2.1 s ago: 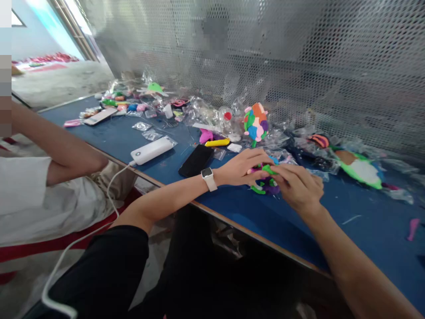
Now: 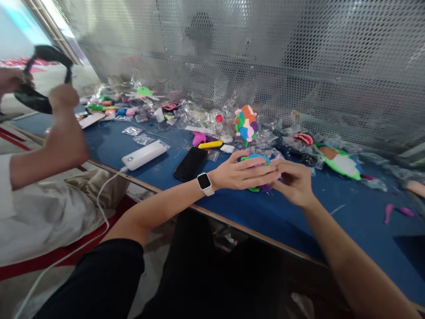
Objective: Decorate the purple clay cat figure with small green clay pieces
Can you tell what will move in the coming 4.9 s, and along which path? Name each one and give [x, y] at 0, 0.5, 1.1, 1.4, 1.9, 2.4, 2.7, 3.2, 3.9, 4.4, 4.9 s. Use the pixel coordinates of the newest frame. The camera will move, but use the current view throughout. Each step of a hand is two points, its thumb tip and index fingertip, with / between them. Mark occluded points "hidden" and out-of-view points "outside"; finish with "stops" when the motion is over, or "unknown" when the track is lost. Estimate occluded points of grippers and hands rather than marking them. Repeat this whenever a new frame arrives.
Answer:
left hand: [258, 177]/[275, 178] [258, 177]/[271, 174] [261, 177]/[270, 175] [261, 177]/[269, 175] [261, 181]/[273, 179] [262, 179]/[265, 178] [263, 179]/[274, 181] [263, 182]/[266, 177] [264, 185]/[270, 178] [264, 186]/[269, 180] [262, 181]/[274, 175]
right hand: [264, 179]/[269, 182] [259, 180]/[256, 175] [257, 181]/[257, 178] [257, 181]/[259, 179] [264, 181]/[268, 184] [256, 183]/[259, 182] [262, 181]/[265, 184] [254, 184]/[260, 181] [258, 180]/[263, 182] [261, 181]/[262, 182] [257, 181]/[262, 180]

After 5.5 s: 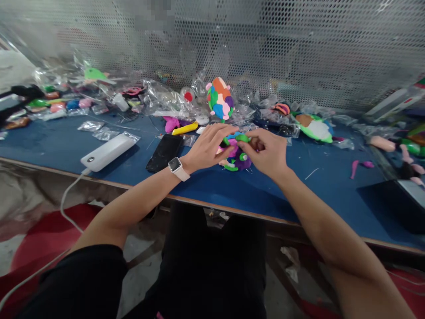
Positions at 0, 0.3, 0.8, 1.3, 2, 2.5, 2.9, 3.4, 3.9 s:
green clay lump: [242, 138] [238, 143] [235, 144] [237, 145] [238, 146] [233, 153] [230, 157] [234, 154] [267, 157]
left hand: [234, 149]/[239, 130] [233, 150]/[241, 138] [233, 150]/[229, 142] [234, 155]/[231, 145] [230, 152]/[226, 147] [226, 157]/[221, 150] [223, 165]/[221, 152] [220, 145]/[220, 150] [219, 132]/[216, 145]
right hand: [238, 142]/[243, 141] [239, 143]/[237, 139] [236, 148]/[232, 138] [238, 149]/[232, 140] [235, 153]/[229, 142] [230, 158]/[225, 152] [228, 162]/[223, 157] [233, 158]/[225, 154] [264, 160]/[261, 155]

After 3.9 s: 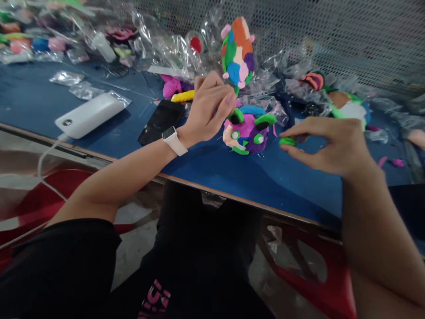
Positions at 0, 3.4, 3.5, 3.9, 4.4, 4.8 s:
green clay lump: [288, 142] [275, 142] [274, 139] [264, 127] [257, 130] [258, 126]
right hand: [283, 145]/[281, 139] [269, 144]/[276, 141] [268, 144]/[276, 144] [267, 129]/[265, 134] [261, 136]/[259, 129] [281, 128]/[276, 123]

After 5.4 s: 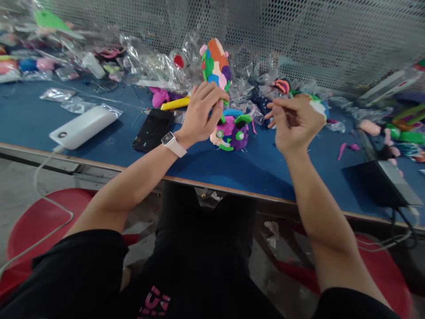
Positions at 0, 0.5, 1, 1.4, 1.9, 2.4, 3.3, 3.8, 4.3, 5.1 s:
green clay lump: [222, 104] [223, 103] [236, 119] [238, 124] [223, 111] [221, 109] hidden hidden hidden hidden
left hand: [227, 106]/[232, 105] [225, 102]/[232, 105] [239, 122]/[242, 116] [245, 129]/[245, 122] [231, 111]/[236, 112] [232, 108]/[230, 111] [227, 104]/[223, 116] [229, 106]/[224, 118] [230, 105]/[225, 119] [244, 125]/[247, 125]
right hand: [277, 107]/[274, 100] [268, 111]/[269, 109] [250, 123]/[251, 116] [248, 123]/[245, 123] [271, 109]/[270, 108] [257, 118]/[259, 113] [245, 131]/[242, 131] [241, 138]/[238, 140] [243, 136]/[239, 132] [246, 132]/[258, 135]

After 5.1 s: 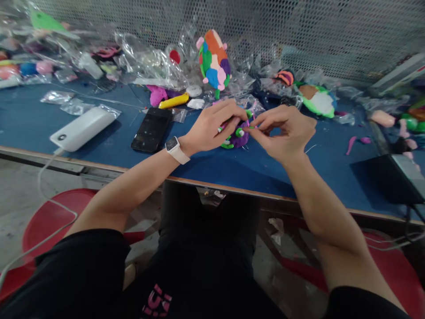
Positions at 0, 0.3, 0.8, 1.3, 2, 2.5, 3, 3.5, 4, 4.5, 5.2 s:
tiny green clay piece: [251, 127] [251, 127] [251, 123] [250, 124] [249, 123] [252, 128] [251, 131] [251, 129] [250, 127] [250, 124] [239, 142]
left hand: [243, 122]/[247, 122] [253, 132]/[249, 128] [252, 125]/[251, 124] [251, 126]/[251, 124] [251, 132]/[249, 129] [251, 128]/[250, 134] [252, 130]/[247, 138] [253, 134]/[246, 135] [254, 134]/[246, 131] [233, 100]/[243, 126] [206, 90]/[231, 116]
right hand: [246, 129]/[259, 132] [252, 128]/[253, 132] [255, 126]/[253, 121] [252, 122]/[247, 127] [250, 125]/[248, 126] [250, 128]/[252, 129] [246, 131]/[251, 132] [245, 135]/[249, 129] [248, 132]/[249, 128] [251, 127]/[248, 124] [243, 143]/[238, 145]

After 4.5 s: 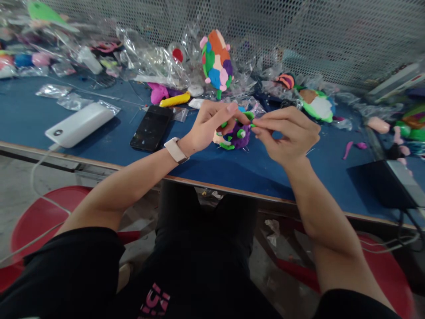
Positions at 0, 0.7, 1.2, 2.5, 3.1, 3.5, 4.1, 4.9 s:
green clay lump: [224, 124] hidden hidden hidden hidden hidden [248, 132] [234, 121]
tiny green clay piece: [252, 126] [240, 143] [238, 142] hidden hidden hidden hidden hidden
left hand: [237, 100]/[245, 127] [211, 89]/[233, 116] [225, 88]/[236, 121] [231, 90]/[234, 121] [232, 93]/[233, 122] [233, 93]/[233, 121] [250, 140]/[274, 115] [235, 118]/[242, 126]
right hand: [252, 129]/[251, 125] [243, 144]/[238, 146] [242, 142]/[238, 144] [241, 142]/[243, 143] [241, 142]/[238, 142] [242, 142]/[238, 142] [252, 141]/[257, 130] [271, 135]/[267, 128]

